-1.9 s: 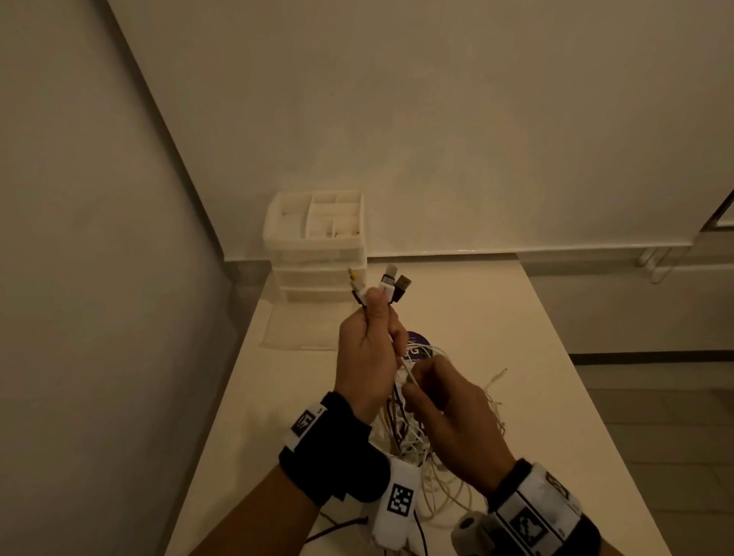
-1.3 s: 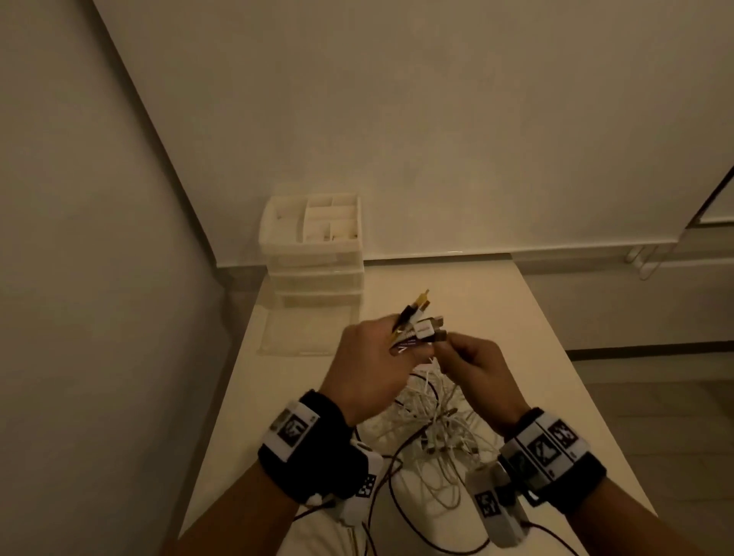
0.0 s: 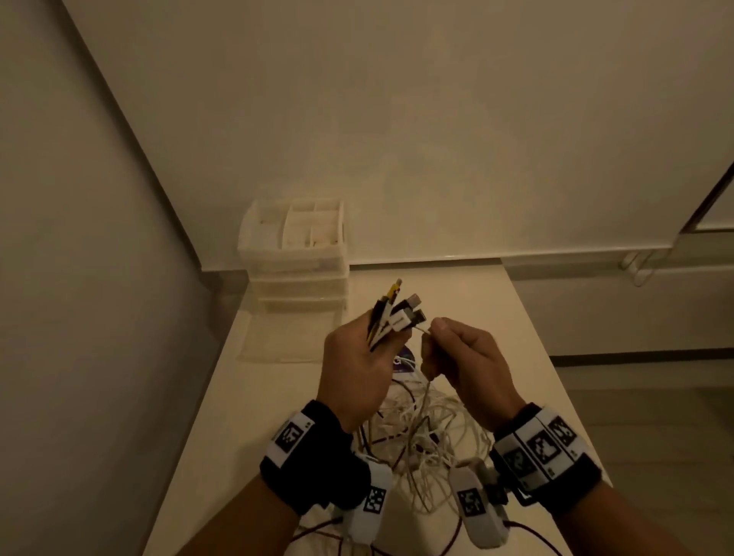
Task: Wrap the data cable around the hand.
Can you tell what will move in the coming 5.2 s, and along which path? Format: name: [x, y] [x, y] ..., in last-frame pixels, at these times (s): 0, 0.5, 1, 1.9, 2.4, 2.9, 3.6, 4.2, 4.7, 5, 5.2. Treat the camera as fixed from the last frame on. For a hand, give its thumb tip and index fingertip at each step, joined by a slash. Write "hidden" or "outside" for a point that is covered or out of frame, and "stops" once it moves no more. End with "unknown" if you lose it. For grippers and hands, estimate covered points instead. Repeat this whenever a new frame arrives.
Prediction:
bundle of data cables: [390, 321] [286, 280] [373, 331] [294, 318] [246, 344] [298, 417] [222, 406] [281, 419] [370, 380] [366, 360] [357, 352]
white data cable: [425, 332] [372, 316] [399, 321] [397, 367] outside hidden hidden hidden hidden hidden hidden
left hand: [405, 325]/[413, 319] [318, 278]/[309, 253] [395, 339]/[386, 294] [324, 317]/[319, 301] [278, 357]/[277, 349] [321, 420]/[294, 469] [172, 367]/[183, 429] [282, 360]/[294, 400] [376, 319]/[371, 364] [367, 315]/[363, 358] [358, 314]/[349, 357]
right hand: [433, 320]/[427, 360] [406, 379]/[400, 400] [395, 327]/[386, 338] [421, 406]/[409, 422] unknown

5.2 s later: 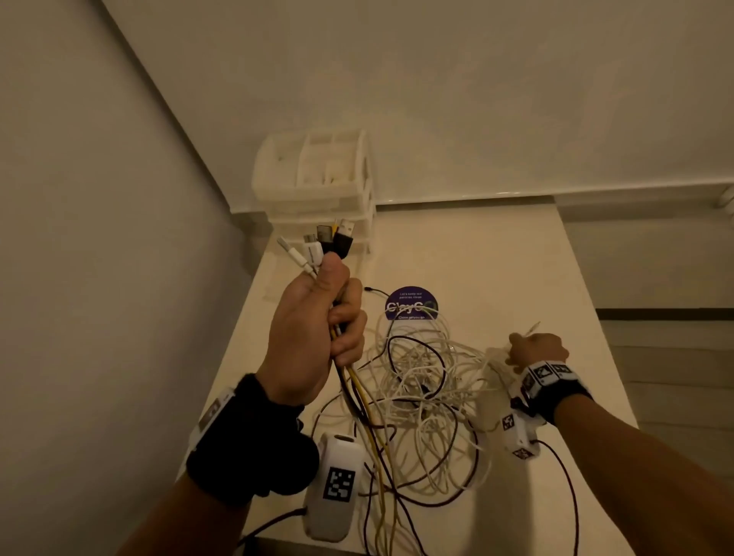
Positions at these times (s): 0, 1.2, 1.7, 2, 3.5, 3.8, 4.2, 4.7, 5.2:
bundle of data cables: [333, 298] [210, 290] [366, 328] [317, 264] [303, 244] [260, 257] [239, 301] [304, 427] [223, 376]
white data cable: [522, 338] [298, 388] [375, 363] [380, 300] [394, 277] [424, 474] outside hidden hidden
left hand: [334, 255]/[326, 303] [183, 221]/[227, 275] [375, 350]/[382, 336] [342, 272]/[342, 297] [314, 242]/[331, 242] [290, 268]/[284, 290] [243, 262]/[246, 306] [334, 400]/[315, 440] [121, 374]/[161, 397]
right hand: [512, 337]/[513, 353] [335, 396]/[338, 425] [381, 327]/[375, 388] [398, 322]/[389, 374] [426, 319]/[415, 334] unknown

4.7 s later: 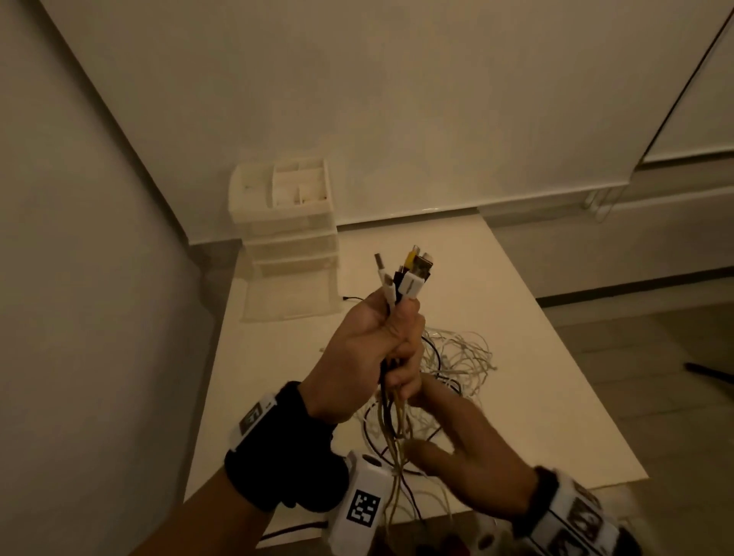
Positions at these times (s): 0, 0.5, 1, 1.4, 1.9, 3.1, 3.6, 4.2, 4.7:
bundle of data cables: [398, 327] [296, 330] [276, 311] [274, 295] [266, 286] [399, 249] [298, 251] [422, 283] [261, 212]
black braided data cable: [353, 299] [353, 299] [353, 299] [353, 299] [352, 295] [415, 273] [374, 301] [452, 289] [373, 255]
left hand: [416, 303]/[410, 331] [293, 280]/[296, 315] [267, 251]/[279, 283] [250, 255]/[286, 286] [254, 259]/[271, 289] [421, 244]/[430, 258] [264, 199]/[303, 229] [441, 292]/[447, 295] [275, 207]/[294, 229]
right hand: [401, 431]/[384, 390] [346, 468]/[368, 489] [354, 495]/[396, 505] [429, 413]/[404, 409] [363, 299]/[364, 297] [410, 272]/[394, 282] [446, 361]/[455, 394] [442, 275]/[459, 312] [465, 316]/[474, 359]

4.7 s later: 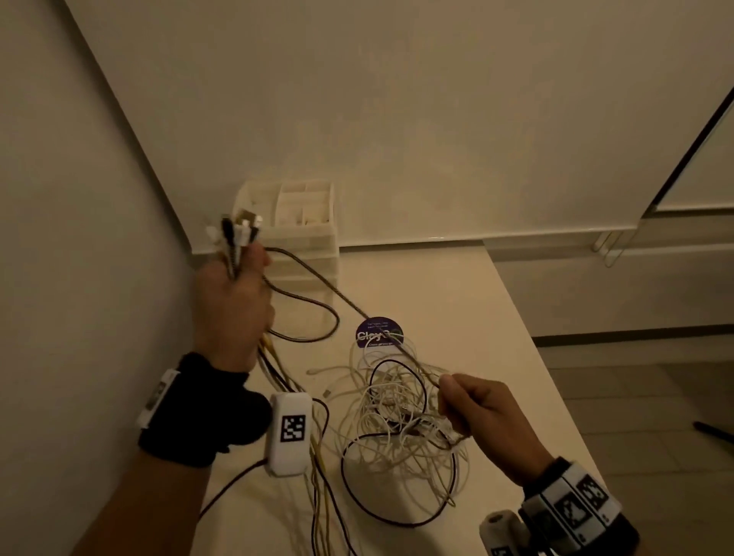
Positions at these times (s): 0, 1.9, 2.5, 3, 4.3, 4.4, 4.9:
bundle of data cables: [241, 246] hidden [271, 356] [257, 335] [225, 319] [237, 316] [378, 277]
white data cable: [321, 370] hidden hidden hidden [323, 351] [342, 327] [391, 302]

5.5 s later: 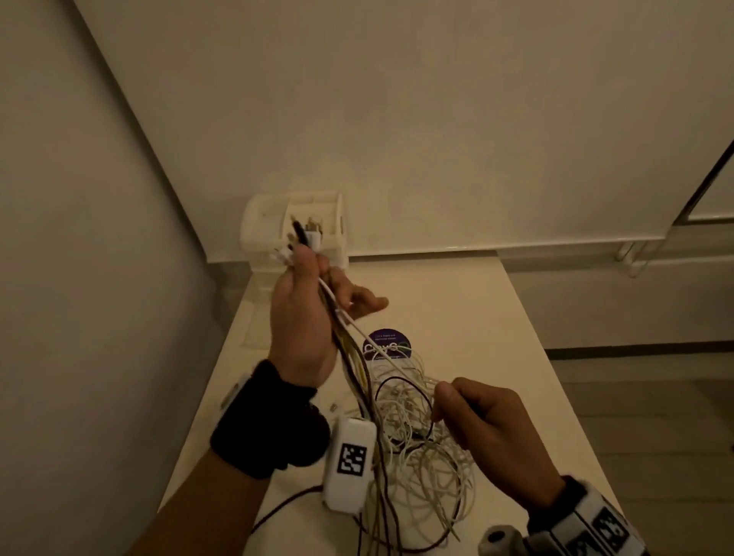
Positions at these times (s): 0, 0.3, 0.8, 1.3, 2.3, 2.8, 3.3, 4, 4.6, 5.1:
bundle of data cables: [321, 292] [303, 261] [414, 337] [278, 262] [285, 253] hidden hidden [247, 380] [242, 349] [203, 361]
white data cable: [384, 353] [392, 391] [442, 347] [379, 318] [381, 331] hidden hidden hidden hidden hidden
left hand: [302, 242]/[336, 272] [331, 260]/[322, 298] [438, 351]/[443, 343] [299, 258]/[301, 260] [309, 251]/[317, 270] unknown
right hand: [443, 387]/[440, 428] [442, 374]/[473, 416] [441, 338]/[446, 380] [453, 380]/[466, 421] [450, 417]/[466, 465] unknown

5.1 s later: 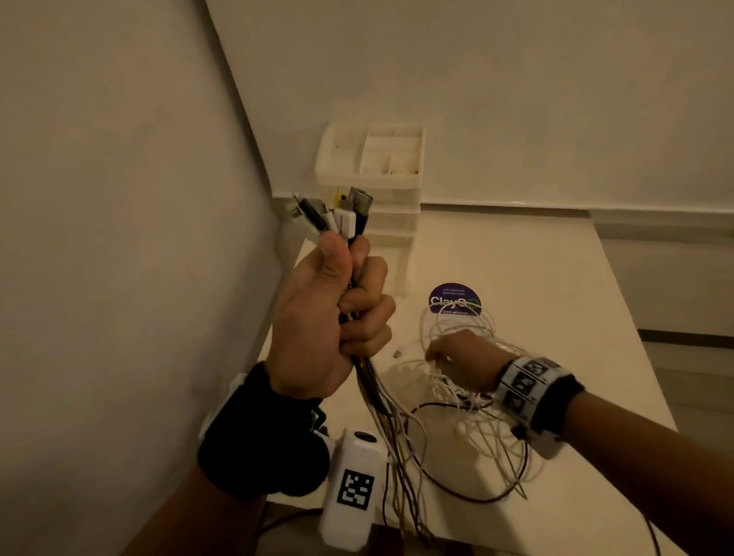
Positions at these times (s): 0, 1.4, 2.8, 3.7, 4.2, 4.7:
bundle of data cables: [347, 287] [501, 233] [480, 176] [387, 117] [500, 228] [415, 124]
white data cable: [401, 357] [525, 257] [515, 295] [488, 231] [527, 289] [495, 214]
left hand: [341, 229]/[359, 270] [547, 220]/[524, 242] [520, 196]/[513, 214] [411, 101]/[418, 144] [520, 241]/[522, 235] [446, 109]/[453, 150]
right hand: [439, 354]/[427, 357] [531, 244]/[529, 258] [512, 293]/[532, 326] [541, 306]/[552, 344] [554, 284]/[595, 302] [515, 285]/[502, 319]

